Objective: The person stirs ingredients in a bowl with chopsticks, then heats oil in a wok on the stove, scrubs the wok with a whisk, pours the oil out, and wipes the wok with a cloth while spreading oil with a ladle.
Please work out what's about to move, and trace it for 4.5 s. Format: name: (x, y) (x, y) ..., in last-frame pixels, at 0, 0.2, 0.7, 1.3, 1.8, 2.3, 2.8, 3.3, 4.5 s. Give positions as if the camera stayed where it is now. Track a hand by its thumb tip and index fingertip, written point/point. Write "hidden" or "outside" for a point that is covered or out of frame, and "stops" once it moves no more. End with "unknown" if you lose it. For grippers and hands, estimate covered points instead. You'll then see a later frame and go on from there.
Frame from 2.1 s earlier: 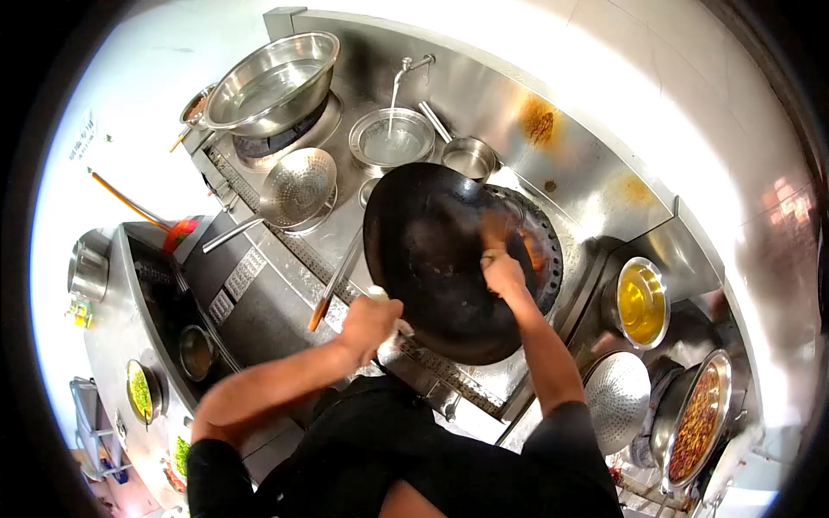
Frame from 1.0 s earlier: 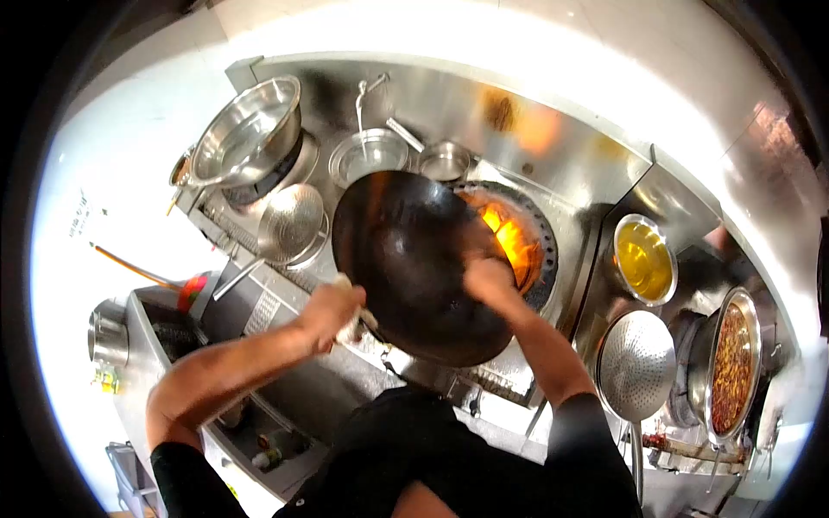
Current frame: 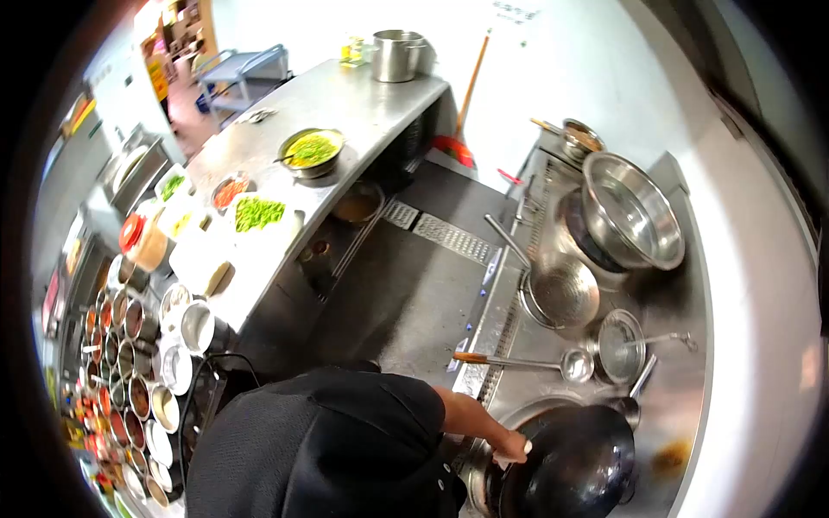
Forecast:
black wok: (570, 466) (564, 450) hidden hidden hidden hidden hidden hidden hidden
white cloth: (523, 448) (507, 431) (282, 163) (295, 132) (299, 155) (308, 194) (293, 219) (296, 208) (302, 202)
black chopsticks: (284, 158) (284, 158) (284, 158) (304, 139) (314, 129) (324, 137) stops
left hand: (519, 461)/(506, 460) (502, 442)/(493, 438) (285, 155)/(285, 158) (291, 134)/(288, 135) (300, 150)/(297, 153) (303, 187)/(304, 190) (273, 222)/(279, 221) (282, 205)/(287, 207) (296, 198)/(297, 199)
right hand: (545, 482)/(562, 482) (507, 444)/(524, 439) (413, 311)/(424, 305) (296, 137)/(294, 131) (308, 118)/(305, 118) (315, 126)/(315, 128) stops

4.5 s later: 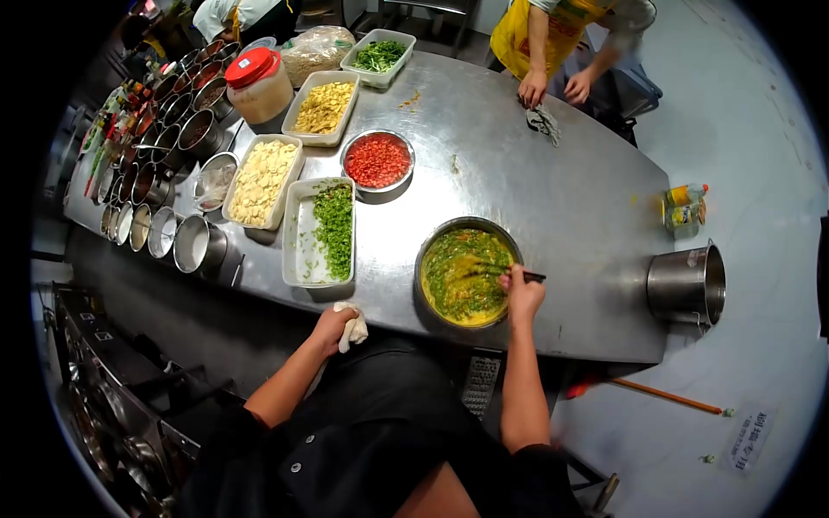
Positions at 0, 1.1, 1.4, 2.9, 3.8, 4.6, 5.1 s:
white cloth: (351, 328) (343, 322) (334, 319) (389, 207) (311, 257) (298, 264) (301, 265)
black chopsticks: (510, 272) (481, 265) (495, 274) (499, 293) (521, 277) (507, 293) (529, 298)
steel bowl of chopped red chilies: (377, 161) (377, 161) (377, 161) (383, 158) (311, 206) stops
white tray of chopped green peppers: (320, 232) (320, 232) (320, 232) (314, 216) (313, 248) stops
left hand: (356, 313)/(359, 312) (343, 306)/(349, 307) (333, 300)/(339, 300) (376, 183)/(379, 191) (301, 235)/(307, 234) (297, 241)/(306, 244) (298, 240)/(308, 243)
right hand: (510, 267)/(505, 271) (489, 259)/(486, 260) (497, 269)/(493, 272) (500, 286)/(497, 288) (517, 270)/(512, 271) (511, 284)/(506, 285) (516, 288)/(511, 290)

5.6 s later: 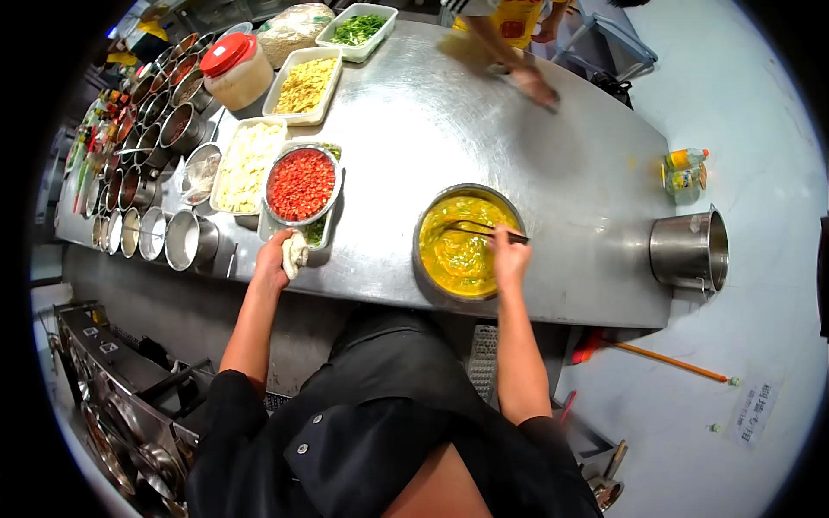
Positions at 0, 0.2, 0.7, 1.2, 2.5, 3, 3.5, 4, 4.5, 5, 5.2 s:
white cloth: (295, 253) (310, 270) (402, 279) (412, 251) (342, 302) (334, 302) (328, 332) (327, 331) (326, 331) (321, 341) (321, 344)
steel bowl of egg mixture: (470, 242) (470, 242) (467, 243) (472, 242) (387, 256) stops
black chopsticks: (490, 232) (489, 255) (513, 246) (521, 258) (462, 249) (434, 224) (418, 236) (423, 255) (429, 262) (438, 259) (427, 242)
left hand: (289, 229)/(298, 231) (311, 245)/(318, 246) (410, 261)/(406, 253) (429, 261)/(408, 248) (345, 290)/(331, 283) (337, 289)/(327, 283) (321, 315)/(320, 314) (321, 315)/(318, 312) (319, 315)/(317, 312) (313, 326)/(311, 324) (312, 328)/(310, 327)
right hand: (499, 237)/(495, 242) (491, 243)/(488, 245) (519, 247)/(519, 243) (534, 260)/(538, 254) (462, 250)/(461, 246) (422, 233)/(424, 231) (406, 244)/(409, 242) (411, 257)/(415, 258) (418, 266)/(419, 265) (417, 264)/(418, 264) (414, 259)/(418, 258)

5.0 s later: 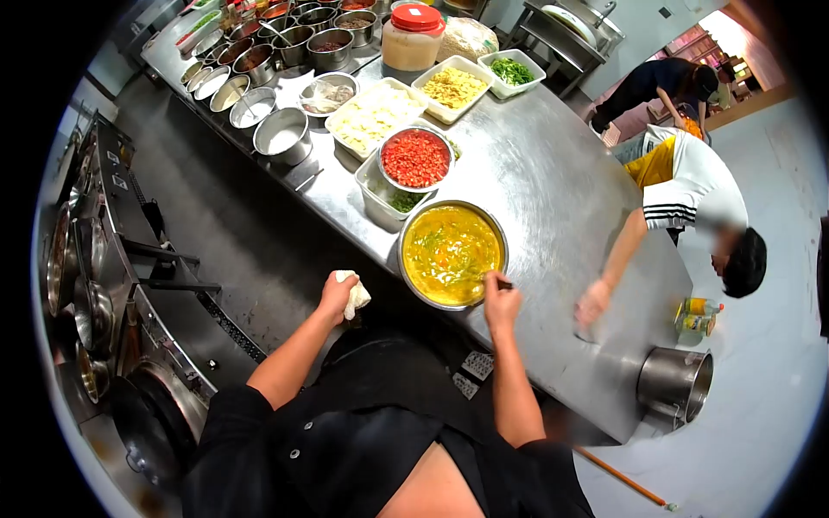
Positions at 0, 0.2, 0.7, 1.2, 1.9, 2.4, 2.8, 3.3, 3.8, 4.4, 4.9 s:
white cloth: (354, 294) (351, 297) (347, 298) (339, 300) (282, 309) (272, 307) (271, 313) (281, 252) (210, 253) (301, 278) (309, 233)
black chopsticks: (492, 281) (492, 263) (507, 265) (497, 283) (417, 226) (359, 186) (369, 178) (369, 178) hidden hidden hidden
empty steel bowl: hidden hidden (499, 147) (499, 147) (499, 147) (499, 147) (502, 144) (454, 112) (276, 195) (363, 253) (373, 217)
left hand: (356, 276)/(353, 274) (353, 278)/(350, 277) (349, 279)/(345, 278) (337, 282)/(335, 281) (274, 292)/(277, 293) (264, 290)/(268, 293) (263, 294)/(267, 296) (273, 240)/(280, 237) (194, 237)/(212, 224) (313, 257)/(323, 254) (337, 219)/(337, 226)
right hand: (487, 270)/(485, 272) (489, 264)/(489, 267) (517, 265)/(514, 262) (499, 279)/(500, 276) (385, 217)/(388, 215) (346, 194)/(346, 189) (499, 170)/(503, 178) (471, 142)/(468, 142) (322, 189)/(327, 190) (393, 285)/(396, 284) (415, 321)/(405, 319)

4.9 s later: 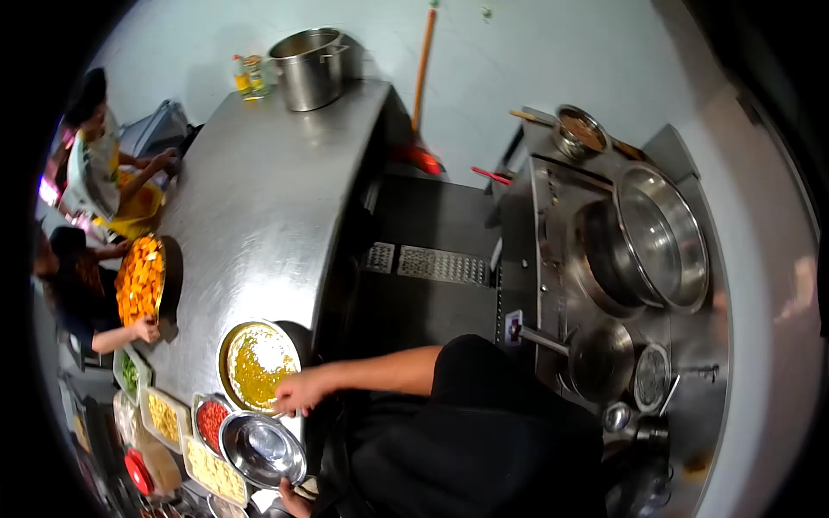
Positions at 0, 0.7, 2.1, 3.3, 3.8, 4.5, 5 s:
white cloth: (303, 492) (311, 491) (335, 517) outside (567, 507) (594, 508) outside
empty steel bowl: (262, 449) (264, 457) (224, 480) stops
long steel ladle: (617, 416) (617, 416) (617, 416) (617, 416) (617, 416) (629, 470) (617, 504)
left hand: (279, 477)/(285, 473) (288, 481)/(286, 474) (315, 517)/(317, 513) outside (583, 504)/(574, 509) (610, 501)/(609, 498) outside
right hand: (277, 405)/(290, 408) (365, 389)/(358, 385) (341, 401)/(345, 386) outside (509, 490)/(512, 485) outside outside

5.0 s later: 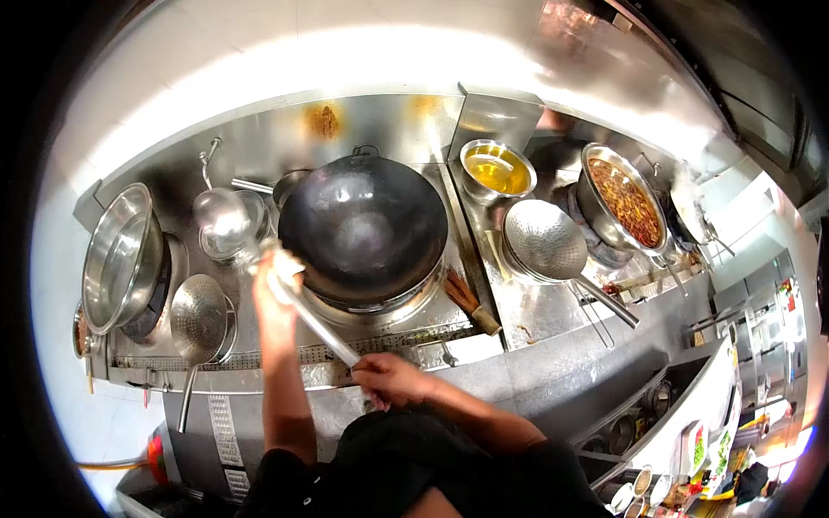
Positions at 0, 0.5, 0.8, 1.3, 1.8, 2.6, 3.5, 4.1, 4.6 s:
white cloth: (278, 269) (413, 345) (350, 316) (367, 312) (358, 309) (341, 394) (351, 472) (365, 492) (374, 501)
long steel ladle: (288, 291) (529, 194) (527, 191) (524, 192) (407, 261) (526, 193) (398, 262) (417, 263) (381, 177)
left hand: (273, 253)/(282, 251) (406, 326)/(414, 334) (342, 298)/(349, 299) (368, 300)/(370, 306) (369, 301)/(356, 315) (313, 387)/(327, 380) (334, 471)/(339, 469) (345, 491)/(351, 489) (355, 502)/(360, 500)
right hand: (359, 374)/(361, 375) (539, 230)/(543, 232) (553, 202)/(549, 204) (566, 229)/(557, 229) (429, 292)/(421, 297) (554, 208)/(552, 210) (438, 282)/(423, 291) (456, 299)/(456, 298) (412, 253)/(405, 232)

